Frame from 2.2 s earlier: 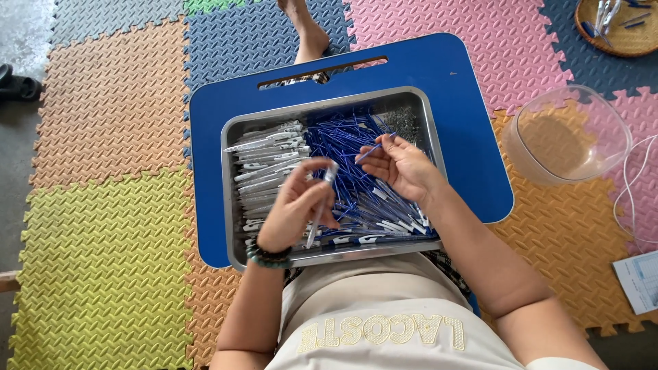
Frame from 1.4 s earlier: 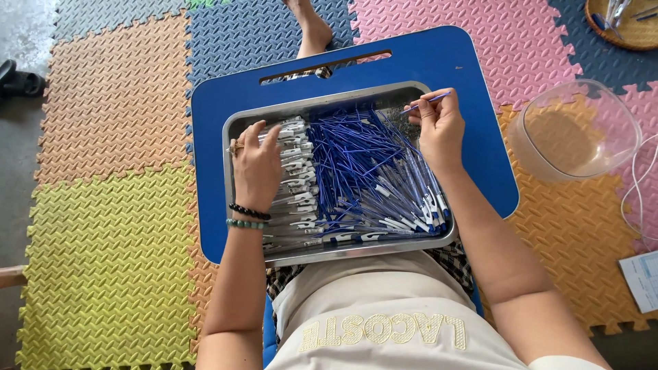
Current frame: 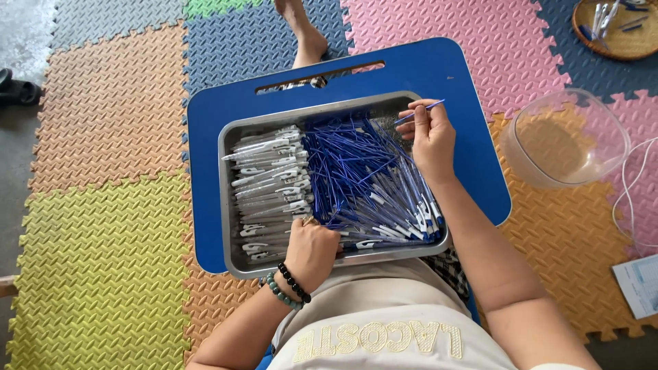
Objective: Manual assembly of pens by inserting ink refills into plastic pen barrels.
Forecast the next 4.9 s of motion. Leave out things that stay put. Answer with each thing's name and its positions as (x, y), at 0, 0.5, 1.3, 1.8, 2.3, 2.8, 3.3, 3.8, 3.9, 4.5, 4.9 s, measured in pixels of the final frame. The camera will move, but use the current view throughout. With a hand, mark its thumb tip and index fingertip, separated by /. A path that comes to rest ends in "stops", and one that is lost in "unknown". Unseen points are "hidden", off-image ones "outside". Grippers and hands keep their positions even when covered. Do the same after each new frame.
blue ink refill: (419, 112) (423, 112) (376, 157) (374, 165) (377, 173) (367, 188) (391, 156) (438, 135) (430, 134) (352, 152) (361, 150)
clear pen with white clip: (355, 235) (363, 236) (340, 190) (338, 185) (342, 187) (340, 185) (350, 200) (349, 217) (348, 216) (343, 209) (330, 209)
left hand: (339, 245)/(332, 249) (340, 242)/(339, 233) (333, 182)/(333, 159) (336, 183)/(333, 155) (339, 187)/(335, 158) (339, 185)/(331, 157) (348, 198)/(350, 171) (349, 214)/(355, 179) (348, 213)/(353, 176) (342, 201)/(344, 163) (333, 192)/(343, 172)
right hand: (424, 106)/(412, 107) (429, 107)/(417, 113) (350, 164)/(357, 159) (348, 176)/(355, 168) (344, 178)/(355, 173) (342, 180)/(347, 182) (355, 150)/(357, 158) (424, 110)/(412, 113) (408, 113)/(400, 120) (356, 156)/(353, 161) (365, 148)/(361, 149)

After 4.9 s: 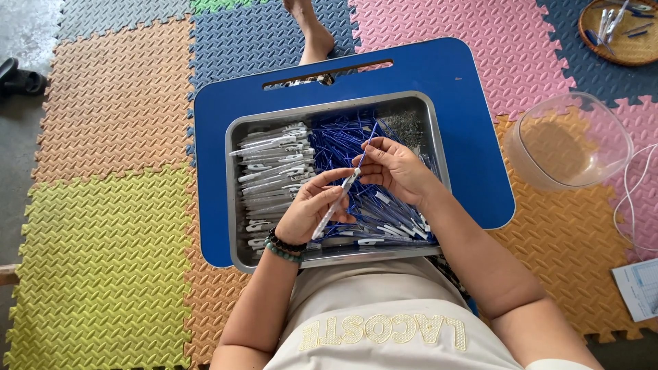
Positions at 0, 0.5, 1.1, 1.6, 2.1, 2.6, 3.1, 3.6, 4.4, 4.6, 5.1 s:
blue ink refill: (366, 147) (361, 164) (416, 117) (411, 117) (423, 113) (391, 143) (377, 156) (378, 165) (378, 167) (379, 168) (386, 140)
clear pen with white clip: (334, 206) (324, 196) (271, 163) hidden hidden hidden hidden hidden hidden hidden hidden
clear pen with white clip: hidden hidden hidden hidden (371, 227) (348, 182) (339, 176) (347, 185) stops
left hand: (337, 189)/(348, 169) (326, 179)/(334, 180) (259, 159)/(249, 159) (344, 228)/(341, 229) (358, 227)/(359, 222) (334, 172)/(324, 158) (323, 165)/(325, 151) (344, 182)/(336, 149) stops
right hand: (371, 145)/(366, 146) (366, 157)/(364, 160) (413, 118)/(415, 119) (407, 117)/(408, 120) (425, 112)/(422, 114) (367, 155)/(371, 151) (354, 167)/(359, 162) (347, 175)/(355, 170) (347, 174)/(355, 171) (347, 173)/(355, 171) (368, 164)/(369, 136)

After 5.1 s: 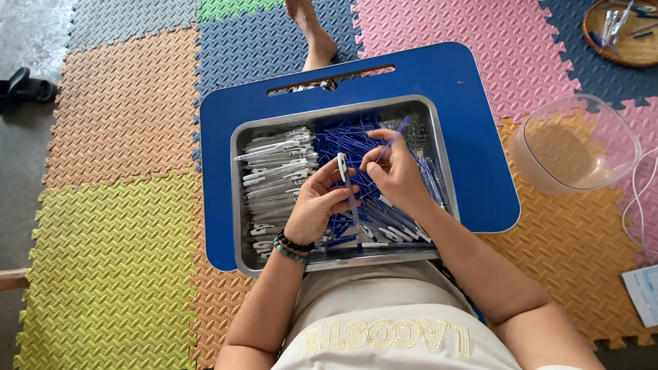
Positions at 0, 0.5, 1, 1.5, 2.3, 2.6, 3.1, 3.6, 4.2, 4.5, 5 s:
blue ink refill: (389, 144) hidden hidden hidden (376, 153) (417, 120) (435, 114) (435, 113) (451, 110) (386, 150) (379, 157)
clear pen with white clip: (350, 191) (359, 208) (357, 220) (353, 214) (338, 218) (276, 170) (266, 178) stops
clear pen with white clip: hidden hidden hidden hidden hidden hidden hidden hidden (363, 202) (348, 199) (348, 190)
left hand: (349, 190)/(341, 156) (358, 208)/(360, 171) (358, 221)/(365, 178) (352, 209)/(361, 185) (343, 198)/(355, 181) (291, 176)/(296, 164) (333, 205)/(339, 204) (366, 224)/(372, 232) (361, 200)/(366, 183) (342, 178)/(341, 154) (352, 191)/(340, 153)
right hand: (370, 168)/(371, 140) (361, 160)/(363, 165) (408, 125)/(397, 129) (362, 161)/(362, 169) (385, 141)/(378, 146) (420, 115)/(416, 117) (437, 111)/(430, 113) (439, 108)/(432, 111) (442, 111)/(442, 108) (362, 156)/(368, 150) (356, 173)/(361, 166)

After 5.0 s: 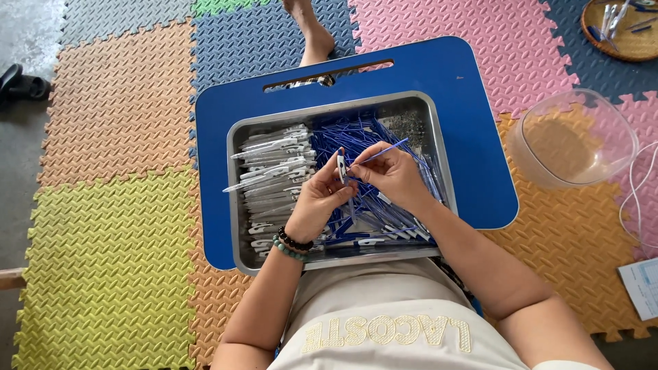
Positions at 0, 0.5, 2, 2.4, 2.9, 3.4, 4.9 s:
blue ink refill: (378, 154) (378, 170) hidden hidden (374, 148) (400, 130) (416, 118)
clear pen with white clip: (347, 187) (348, 188) (358, 204) (355, 214) (350, 208) (340, 199) hidden
left hand: (351, 189)/(339, 150) (351, 187)/(335, 149) (362, 204)/(363, 178) (360, 211)/(362, 175) (353, 196)/(355, 176) (341, 185)/(340, 163) (366, 224)/(371, 224)
right hand: (355, 171)/(360, 163) (349, 179)/(356, 175) (381, 136)/(372, 143) (420, 116)/(409, 120) (374, 142)/(370, 152) (407, 121)/(400, 129) (419, 115)/(409, 119)

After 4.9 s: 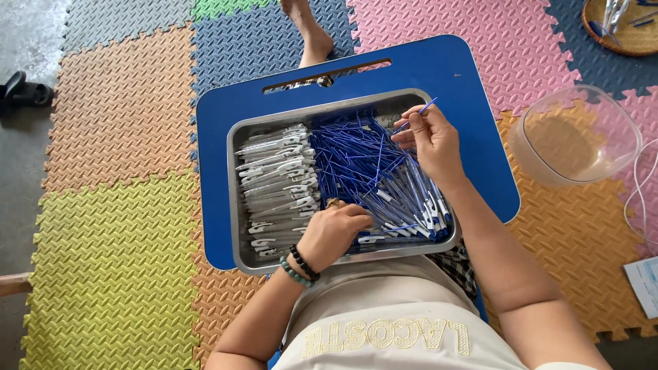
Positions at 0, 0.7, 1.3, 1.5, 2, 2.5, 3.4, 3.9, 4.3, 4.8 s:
blue ink refill: (414, 117) (430, 111) (398, 137) (373, 163) (372, 173) (372, 190) (385, 149) (373, 161) (363, 171) (352, 182)
clear pen with white clip: hidden (383, 237) (347, 188) (347, 192) (346, 192) (343, 202) (337, 211) (333, 211) (329, 219) (316, 226)
left hand: (367, 224)/(372, 225) (369, 236)/(367, 234) (326, 165)/(333, 159) (331, 168)/(338, 160) (332, 170)/(338, 161) (334, 171)/(339, 165) (339, 181)/(348, 181) (330, 199)/(329, 172) (331, 195)/(341, 187) (323, 200)/(332, 196)
right hand: (417, 114)/(407, 119) (411, 123)/(414, 123) (372, 152)/(376, 147) (351, 177)/(355, 170) (348, 188)/(352, 180) (349, 188)/(346, 184) (355, 158)/(351, 156) (361, 152)/(359, 161) (355, 172)/(335, 183) (366, 167)/(346, 167)

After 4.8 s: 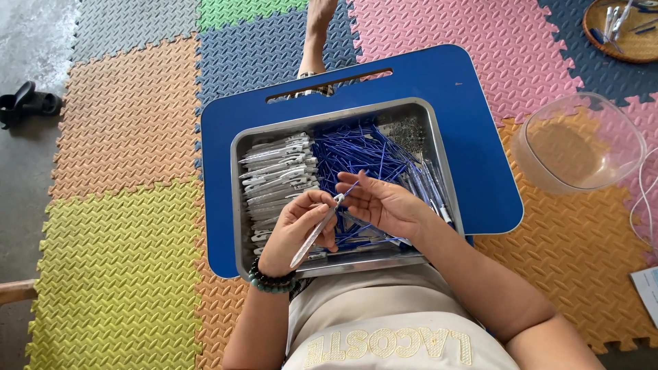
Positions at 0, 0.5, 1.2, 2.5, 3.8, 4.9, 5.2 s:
blue ink refill: (352, 187) (358, 179) (426, 110) (428, 110) (425, 107) (470, 39) (360, 143)
clear pen with white clip: (317, 231) (313, 234) (276, 178) (268, 199) stops
clear pen with white clip: hidden hidden hidden (391, 236) (358, 193) (360, 192) (344, 178)
left hand: (324, 205)/(332, 202) (319, 207)/(326, 198) (276, 190)/(283, 177) (391, 239)/(394, 227) (357, 194)/(360, 180) (357, 196)/(360, 182) (342, 183)/(344, 170)
right hand: (366, 172)/(346, 172) (370, 169)/(355, 170) (424, 106)/(416, 107) (425, 108)/(416, 110) (421, 100)/(410, 105) (462, 50)/(446, 50) (354, 156)/(354, 152)

